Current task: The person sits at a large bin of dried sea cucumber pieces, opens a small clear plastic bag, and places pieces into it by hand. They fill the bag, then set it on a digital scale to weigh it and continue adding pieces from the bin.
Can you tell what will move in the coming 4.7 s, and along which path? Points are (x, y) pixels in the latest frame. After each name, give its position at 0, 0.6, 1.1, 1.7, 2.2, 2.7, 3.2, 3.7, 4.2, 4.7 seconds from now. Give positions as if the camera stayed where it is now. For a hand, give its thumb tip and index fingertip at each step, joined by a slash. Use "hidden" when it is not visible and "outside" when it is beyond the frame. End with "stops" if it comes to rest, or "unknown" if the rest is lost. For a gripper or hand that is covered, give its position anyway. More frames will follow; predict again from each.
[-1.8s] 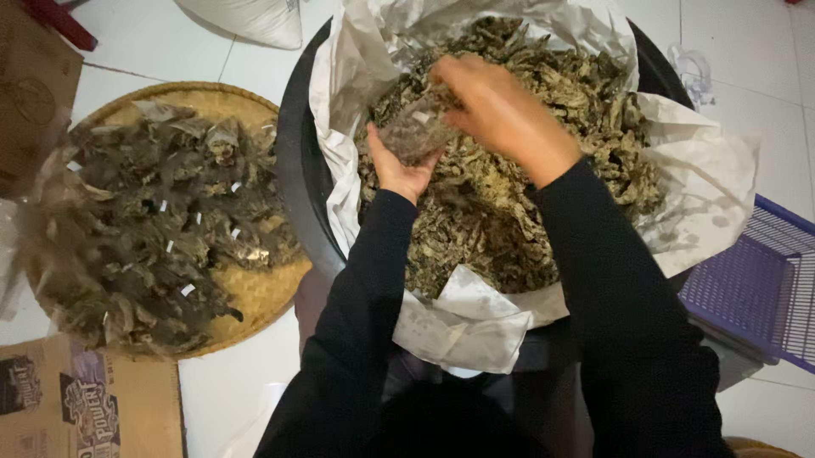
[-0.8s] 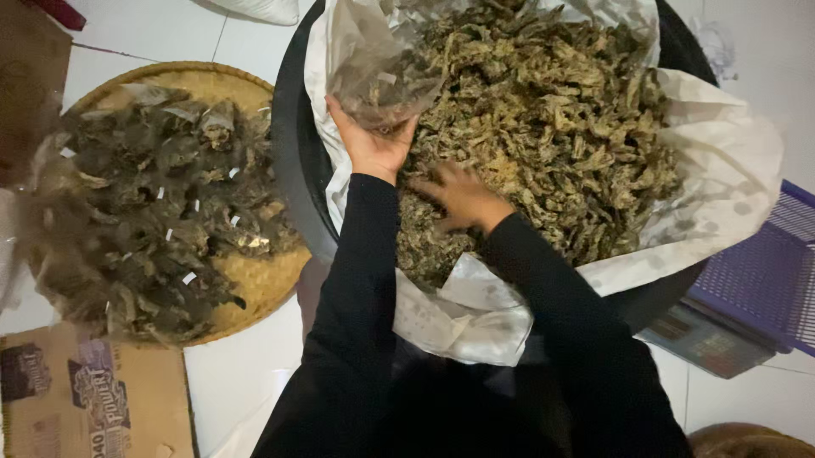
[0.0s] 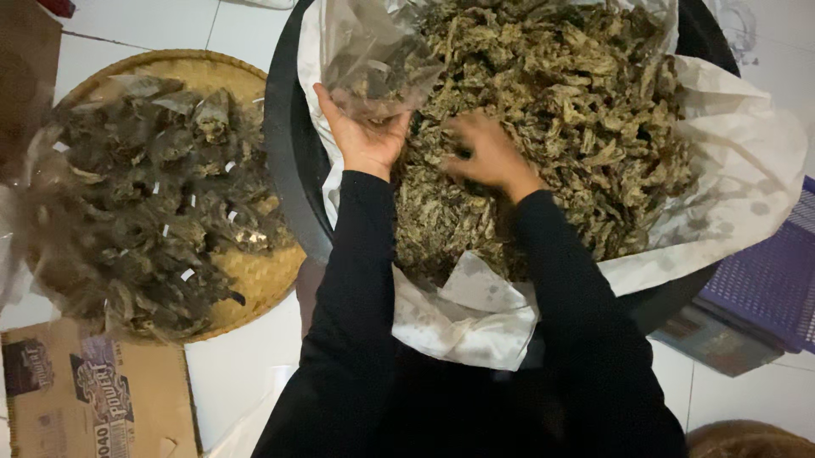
small clear plastic bag: (377, 76) (381, 81) (376, 83) (399, 83) (414, 91) (424, 95) (497, 83) (498, 88) (441, 48) (393, 33)
handful of dried sea cucumber pieces: hidden hidden hidden (516, 84) (463, 64) (442, 78) hidden hidden hidden hidden
left hand: (317, 87)/(361, 80) (318, 88)/(365, 79) (318, 87)/(358, 78) (345, 90)/(382, 105) (359, 98)/(400, 92) (363, 101)/(393, 114) (430, 76)/(438, 81) (451, 93)/(463, 79) (379, 74)/(422, 56) (350, 68)/(377, 53)
right hand: (444, 167)/(445, 122) (428, 189)/(403, 162) (431, 178)/(412, 171) (501, 107)/(505, 75) (442, 78)/(450, 31) (452, 95)/(469, 54) (576, 62)/(561, 25) (574, 75)/(531, 46) outside (509, 164)/(535, 123)

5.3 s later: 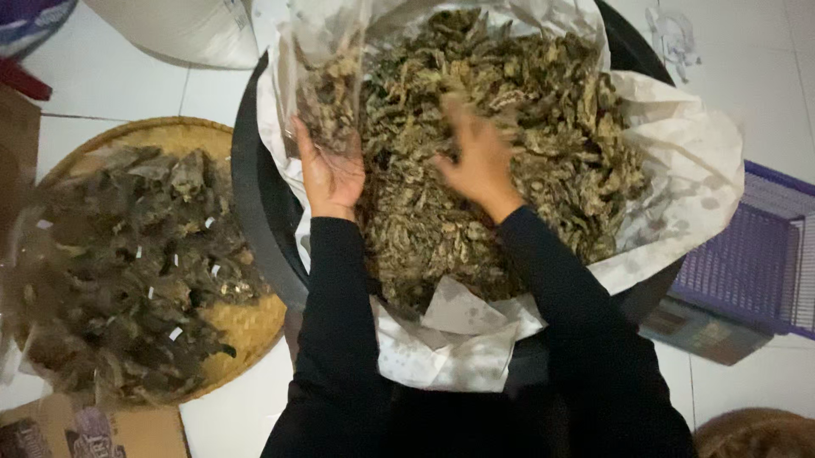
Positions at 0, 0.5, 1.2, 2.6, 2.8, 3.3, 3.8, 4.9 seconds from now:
small clear plastic bag: (329, 87) (327, 85) (363, 87) (448, 128) (446, 133) (443, 139) (427, 121) (421, 111)
dried sea cucumber piece: hidden (552, 115) (495, 136) (503, 115) hidden hidden hidden hidden
left hand: (297, 122)/(316, 108) (296, 123)/(316, 108) (312, 120)/(332, 104) (400, 130)/(400, 121) (398, 131)/(402, 121) (393, 128)/(408, 127) (379, 124)/(391, 121) (375, 116)/(384, 115)
right hand: (435, 160)/(453, 102) (551, 113)/(551, 103) (496, 144)/(490, 123) (518, 109)/(522, 100) (514, 111)/(513, 105) (507, 128)/(508, 107) (544, 103)/(530, 93) (526, 122)/(516, 114)

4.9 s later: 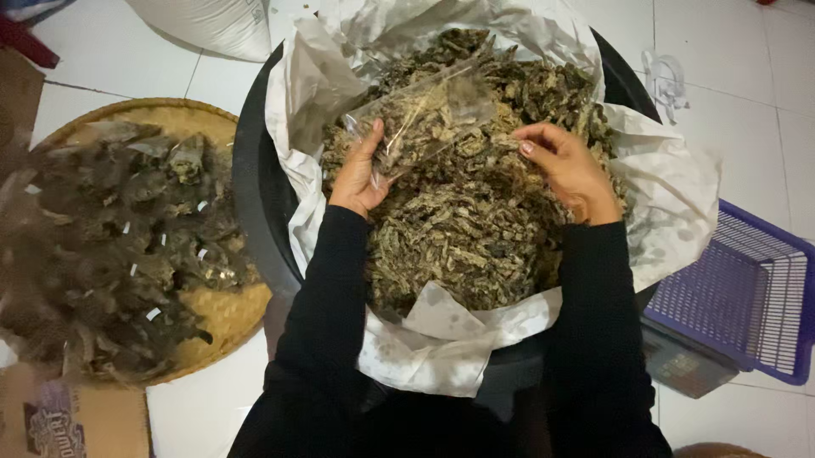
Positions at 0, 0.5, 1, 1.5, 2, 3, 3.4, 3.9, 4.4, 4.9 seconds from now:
small clear plastic bag: (423, 122) (449, 147) (455, 159) (443, 154) (407, 107) (447, 140) (450, 143) (457, 151) (459, 162) (488, 209)
dried sea cucumber piece: (506, 140) (523, 135) hidden hidden hidden hidden hidden hidden hidden hidden
left hand: (378, 121)/(387, 122) (408, 139)/(412, 133) (418, 144)/(427, 144) (409, 144)/(415, 136) (361, 121)/(380, 117) (406, 139)/(405, 128) (415, 142)/(411, 125) (418, 142)/(420, 142) (411, 139)/(441, 143) (459, 173)/(475, 183)
right hand: (521, 143)/(513, 135) (544, 142)/(546, 127) (505, 153)/(495, 134) (504, 151)/(491, 146) (467, 207)/(475, 206) (539, 129)/(541, 108) (541, 132)/(542, 113) (517, 142)/(512, 128) (505, 154)/(501, 140) (514, 191)/(536, 168)

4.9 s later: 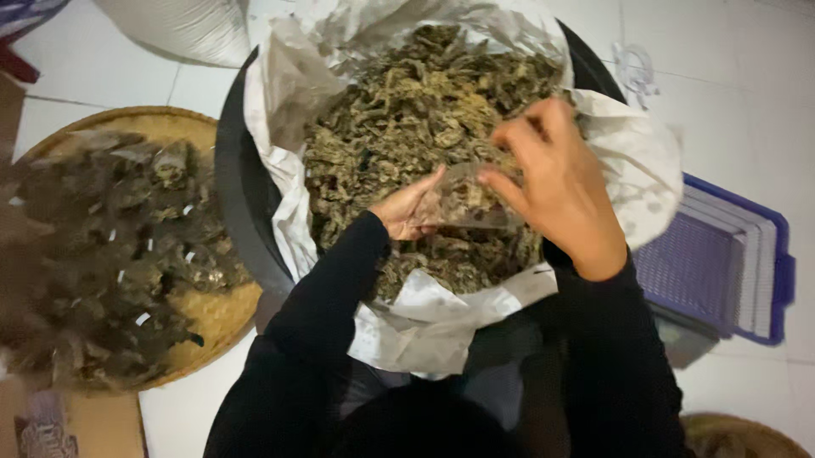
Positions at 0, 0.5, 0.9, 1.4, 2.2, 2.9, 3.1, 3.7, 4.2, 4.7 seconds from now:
small clear plastic bag: (469, 197) (704, 249) (710, 261) (669, 283) (679, 287) stops
dried sea cucumber piece: hidden hidden hidden hidden hidden hidden hidden hidden (561, 243) (710, 310)
left hand: (439, 165)/(456, 175) (387, 135)/(407, 143) (363, 132)/(374, 142) (367, 140)/(369, 153) (379, 157)/(372, 162) (392, 160)/(382, 159) (388, 165)/(380, 163) (391, 166)/(378, 163) (389, 167)/(379, 162) (381, 171)/(370, 168)
right hand: (486, 172)/(505, 148) outside (778, 272)/(774, 273) (711, 290)/(746, 285) (514, 227)/(514, 211) (491, 199)/(478, 183) (477, 202)/(468, 190) (475, 213)/(481, 185) (582, 247)/(594, 227) (727, 306)/(744, 307)

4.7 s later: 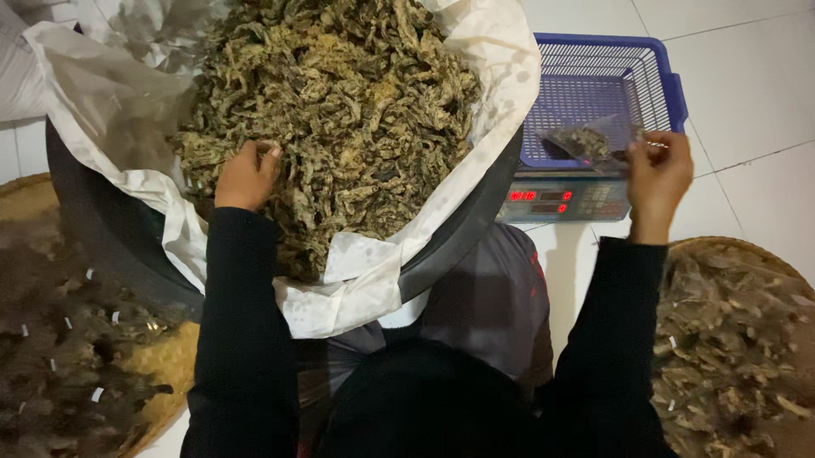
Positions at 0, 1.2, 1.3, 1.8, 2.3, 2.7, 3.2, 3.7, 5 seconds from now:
dried sea cucumber piece: hidden hidden hidden hidden hidden (656, 119) (391, 132) hidden hidden
left hand: (275, 151)/(266, 153) (275, 150)/(264, 149) (275, 150)/(264, 149) (277, 153)/(264, 153) (278, 152)/(266, 150) (282, 152)/(269, 150) (288, 154)/(275, 149) (291, 153)/(277, 147) (277, 158)/(263, 155)
right hand: (636, 143)/(650, 138) (659, 142)/(668, 136) (649, 137)/(660, 132) (626, 143)/(629, 135) (611, 149)/(616, 141) (650, 134)/(651, 131) (415, 143)/(393, 134) (430, 117)/(414, 104) (671, 171)/(674, 166)

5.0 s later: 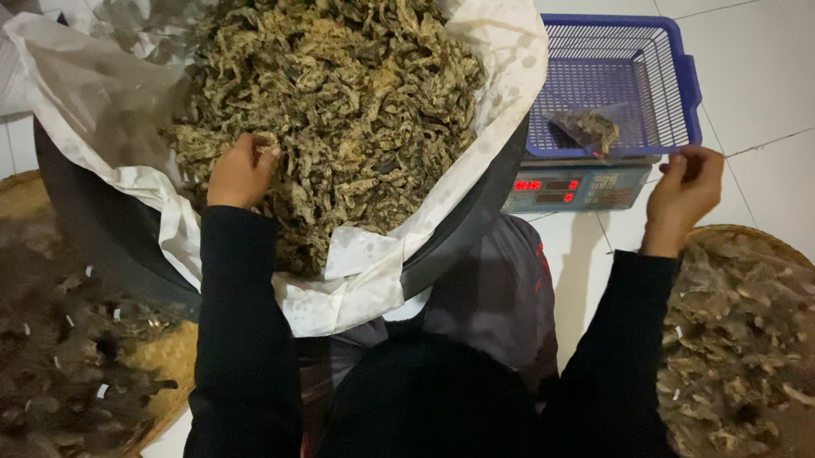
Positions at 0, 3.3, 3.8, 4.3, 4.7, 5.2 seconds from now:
round woven tray of filled bags: (739, 343) (739, 343) (744, 368) (757, 335) (786, 303) (777, 302)
left hand: (275, 150)/(261, 146) (200, 176)/(189, 180) (232, 175)/(219, 171) (241, 179)/(229, 171) stops
right hand: (681, 158)/(684, 152) (620, 389)/(626, 382) outside (608, 382)/(614, 386) (604, 249)/(621, 246) (639, 355)/(649, 355)

